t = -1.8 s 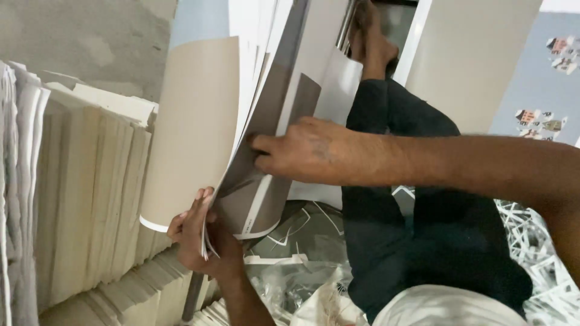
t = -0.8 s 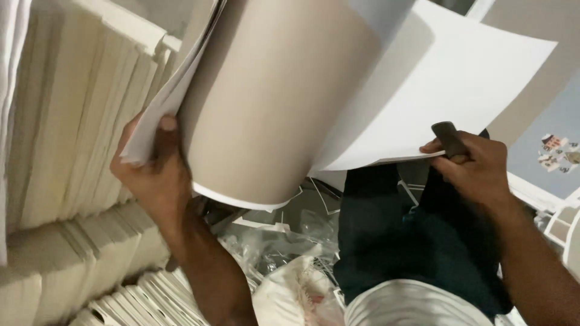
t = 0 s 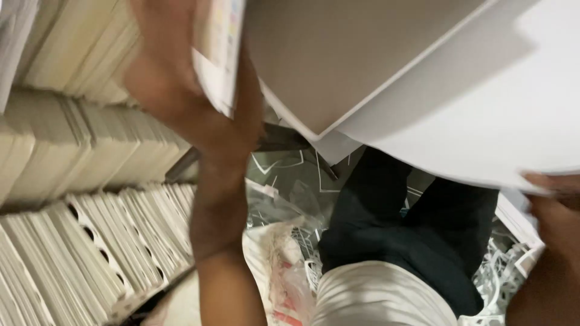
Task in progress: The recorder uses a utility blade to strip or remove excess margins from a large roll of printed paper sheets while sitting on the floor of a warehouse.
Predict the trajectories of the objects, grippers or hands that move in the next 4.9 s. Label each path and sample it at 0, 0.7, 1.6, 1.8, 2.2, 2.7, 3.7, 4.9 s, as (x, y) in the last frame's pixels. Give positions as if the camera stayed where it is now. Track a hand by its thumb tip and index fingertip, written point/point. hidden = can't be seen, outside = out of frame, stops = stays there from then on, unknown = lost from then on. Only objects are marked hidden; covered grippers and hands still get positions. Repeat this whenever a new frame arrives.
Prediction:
bundle of large beige and blue printed paper sheets: (331, 54) outside (404, 11) (391, 6) (396, 9) (386, 5) (374, 23) (380, 3)
flat metal utility blade: hidden hidden (417, 148) (462, 194) (481, 245) (449, 187) (356, 19) outside
left hand: (259, 53)/(244, 29) (290, 76)/(291, 68) (253, 10)/(250, 18) outside (199, 30)/(137, 25) (278, 76)/(282, 57) (271, 22)/(271, 34) (282, 77)/(284, 69)
right hand: (550, 184)/(548, 180) outside (469, 139)/(463, 132) (490, 191)/(491, 182) (495, 231)/(498, 204) outside (396, 46)/(400, 7) outside

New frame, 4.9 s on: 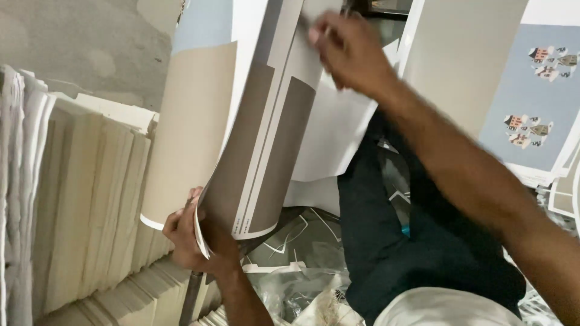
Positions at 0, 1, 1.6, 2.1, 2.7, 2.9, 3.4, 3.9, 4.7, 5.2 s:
bundle of large beige and blue printed paper sheets: (231, 122) (230, 130) (235, 124) (234, 134) (228, 131) (235, 134) (231, 122) (227, 136) (232, 118) (233, 117)
flat metal utility blade: (307, 25) (411, 176) (327, 108) (232, 195) (348, 172) (371, 167) (324, 172) (261, 179) (359, 142) (270, 214)
left hand: (194, 205)/(192, 200) (89, 158)/(88, 157) (194, 200)/(188, 198) (207, 205)/(203, 195) (69, 200)/(50, 189) (241, 216)/(230, 201) (176, 209)/(181, 208) (177, 201)/(183, 200) (212, 201)/(211, 195) (201, 200)/(198, 193)
right hand: (312, 33)/(312, 46) (412, 191)/(402, 176) (345, 121)/(339, 129) (259, 205)/(252, 173) (418, 210)/(408, 195) (374, 182)/(371, 165) (311, 37)/(319, 43) (298, 160)/(286, 155) (369, 151)/(361, 150) (273, 216)/(274, 199)

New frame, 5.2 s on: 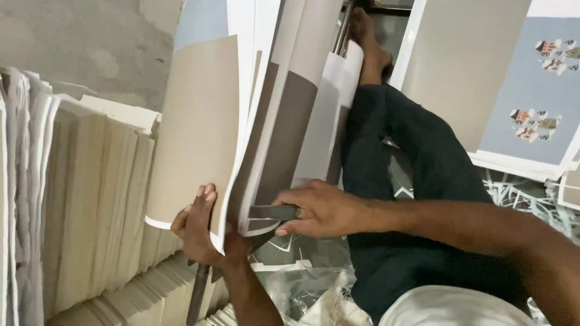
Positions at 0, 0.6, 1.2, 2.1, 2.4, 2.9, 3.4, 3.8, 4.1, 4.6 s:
bundle of large beige and blue printed paper sheets: (236, 118) (234, 131) (236, 125) (236, 139) (237, 134) (237, 130) (237, 139) (225, 144) (238, 131) (229, 130)
flat metal utility blade: (273, 213) (388, 188) (308, 53) (390, 187) (400, 199) (335, 193) (267, 187) (439, 186) (372, 147) (265, 180)
left hand: (205, 199)/(202, 193) (90, 174)/(90, 167) (190, 197)/(192, 199) (123, 169)/(116, 166) (211, 197)/(208, 191) (198, 203)/(195, 200) (194, 203)/(196, 201) (86, 185)/(93, 177) (204, 203)/(202, 205) (198, 203)/(193, 200)
right hand: (276, 215)/(277, 198) (402, 198)/(388, 183) (326, 70)/(324, 79) (401, 199)/(389, 183) (405, 204)/(394, 191) (335, 9)/(330, 26) (307, 165)/(294, 161) (433, 201)/(431, 190) (376, 175)/(375, 156) (293, 182)/(285, 167)

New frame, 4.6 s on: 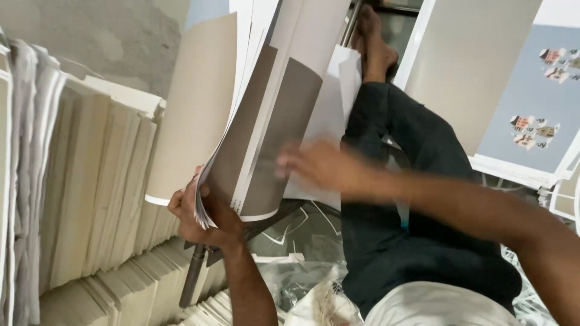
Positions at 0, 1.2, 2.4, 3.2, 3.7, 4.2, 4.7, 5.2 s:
bundle of large beige and blue printed paper sheets: (237, 113) (243, 113) (232, 137) (234, 115) (227, 107) (246, 123) (238, 110) (237, 108)
flat metal utility blade: (267, 167) (330, 147) (439, 223) (327, 187) (273, 169) (361, 184) (346, 163) (287, 66)
left hand: (203, 182)/(198, 179) (192, 183)/(193, 180) (81, 179)/(77, 173) (188, 183)/(186, 180) (200, 184)/(199, 180) (155, 167)/(156, 163) (215, 186)/(202, 178) (187, 183)/(186, 182)
right hand: (295, 170)/(288, 156) (348, 148)/(344, 149) (424, 212)/(420, 194) (302, 104)/(295, 82) (301, 177)/(294, 164) (381, 189)/(370, 176) (352, 177)/(348, 166) (310, 89)/(304, 72)

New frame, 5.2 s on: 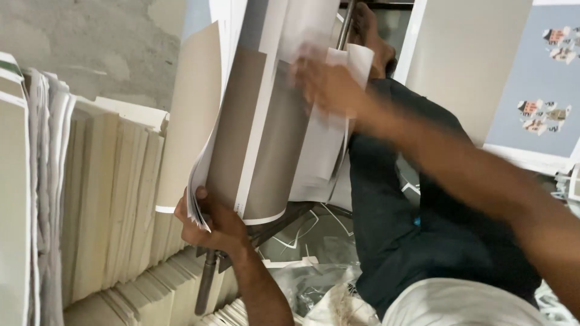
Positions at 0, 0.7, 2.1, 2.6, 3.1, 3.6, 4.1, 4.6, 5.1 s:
bundle of large beige and blue printed paper sheets: (240, 113) (239, 127) (242, 124) (247, 151) (261, 155) (234, 126) (238, 127) (244, 126) (240, 121)
flat metal utility blade: (286, 69) (406, 176) (294, 191) (330, 162) (445, 136) (359, 157) (249, 184) (466, 209) hidden
left hand: (197, 188)/(197, 187) (129, 169)/(138, 165) (186, 188)/(186, 187) (175, 186)/(176, 182) (208, 200)/(195, 195) (197, 198)/(196, 193) (202, 205)/(198, 197) (176, 197)/(175, 190) (202, 196)/(197, 191)
right hand: (311, 90)/(303, 74) (418, 187)/(405, 171) (321, 173)/(301, 171) (358, 165)/(349, 153) (429, 154)/(420, 136) (321, 41)/(325, 58) (290, 160)/(272, 154) (447, 202)/(439, 185) outside/(333, 19)

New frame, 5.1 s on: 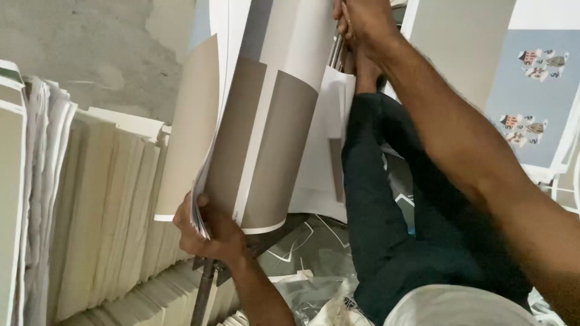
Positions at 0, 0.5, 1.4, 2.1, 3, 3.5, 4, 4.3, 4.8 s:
bundle of large beige and blue printed paper sheets: (240, 122) (237, 127) (255, 119) (240, 126) (239, 126) (236, 171) (243, 138) (239, 131) (242, 138)
flat metal utility blade: hidden hidden (221, 161) (467, 179) (278, 171) (431, 161) (339, 161) hidden hidden
left hand: (202, 197)/(197, 192) (213, 196)/(210, 193) (171, 188)/(172, 181) (198, 209)/(195, 205) (252, 216)/(223, 195) (133, 184)/(142, 188) (195, 201)/(193, 198) (206, 202)/(201, 200) (267, 209)/(254, 206)
right hand: (345, 6)/(329, 27) (331, 41)/(324, 47) (276, 162)/(238, 146) (432, 189)/(433, 176) (287, 179)/(275, 160) (419, 180)/(407, 164) (355, 159)/(355, 159) (336, 68)/(321, 72) (316, 151)/(288, 164)

